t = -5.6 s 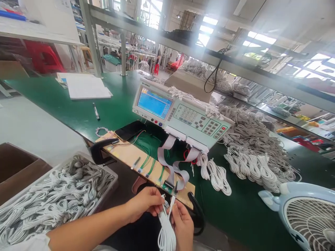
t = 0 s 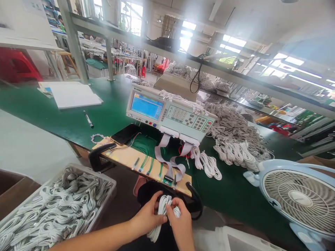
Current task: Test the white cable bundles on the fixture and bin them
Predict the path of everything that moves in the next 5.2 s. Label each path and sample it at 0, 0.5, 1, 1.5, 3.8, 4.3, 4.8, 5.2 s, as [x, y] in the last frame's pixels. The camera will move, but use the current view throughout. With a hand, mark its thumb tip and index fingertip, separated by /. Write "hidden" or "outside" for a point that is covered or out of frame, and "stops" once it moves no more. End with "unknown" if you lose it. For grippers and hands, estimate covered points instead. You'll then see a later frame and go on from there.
white coiled cable bundle: [161, 216] [174, 221] [171, 218] [171, 218] hidden hidden hidden hidden
white coiled cable bundle: hidden hidden hidden hidden [150, 207] [162, 210] [159, 216] [163, 222]
left hand: [168, 218]/[165, 193] [171, 206]/[168, 203] [165, 191]/[161, 195] [169, 189]/[165, 194] [152, 216]/[153, 214] [169, 219]/[169, 200] [166, 205]/[164, 200] [166, 195]/[164, 199]
right hand: [168, 205]/[171, 206] [175, 195]/[172, 194] [173, 193]/[172, 193] [175, 201]/[172, 200] unknown

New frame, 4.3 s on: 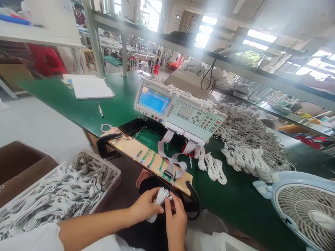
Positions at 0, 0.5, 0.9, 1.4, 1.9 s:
white coiled cable bundle: [159, 203] [155, 207] [158, 214] [169, 215] [167, 209]
left hand: [165, 212]/[167, 195] [163, 198]/[162, 194] [164, 189]/[162, 193] [167, 194]/[163, 195] [167, 181]/[162, 185]
right hand: [167, 200]/[169, 193] [165, 196]/[165, 193] [169, 199]/[169, 194] [172, 191]/[169, 187] [173, 192]/[171, 188]

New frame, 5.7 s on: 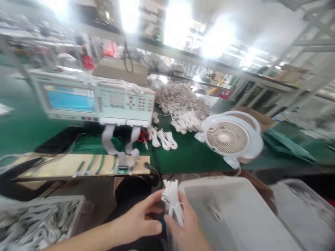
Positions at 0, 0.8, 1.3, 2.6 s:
white coiled cable bundle: [172, 202] [128, 208] [139, 190] hidden
white coiled cable bundle: hidden [109, 203] [116, 202] [125, 192]
left hand: [157, 218]/[162, 195] [114, 184]/[121, 184] [117, 189]/[123, 185] [123, 180]/[120, 184]
right hand: [171, 219]/[176, 190] [122, 186]/[126, 181] [129, 183]/[132, 181] [130, 182]/[133, 180]

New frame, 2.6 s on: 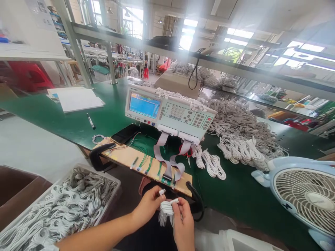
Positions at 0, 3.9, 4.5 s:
left hand: [167, 197]/[162, 199] [165, 206]/[160, 190] [159, 210]/[159, 205]
right hand: [174, 203]/[174, 200] [166, 205]/[167, 202] [160, 204]/[162, 203]

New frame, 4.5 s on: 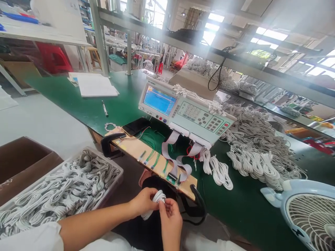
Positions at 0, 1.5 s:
white coiled cable bundle: [155, 203] [176, 214]
left hand: [160, 207]/[160, 202] [169, 193]/[166, 196]
right hand: [162, 201]/[164, 201] [176, 194]/[173, 192]

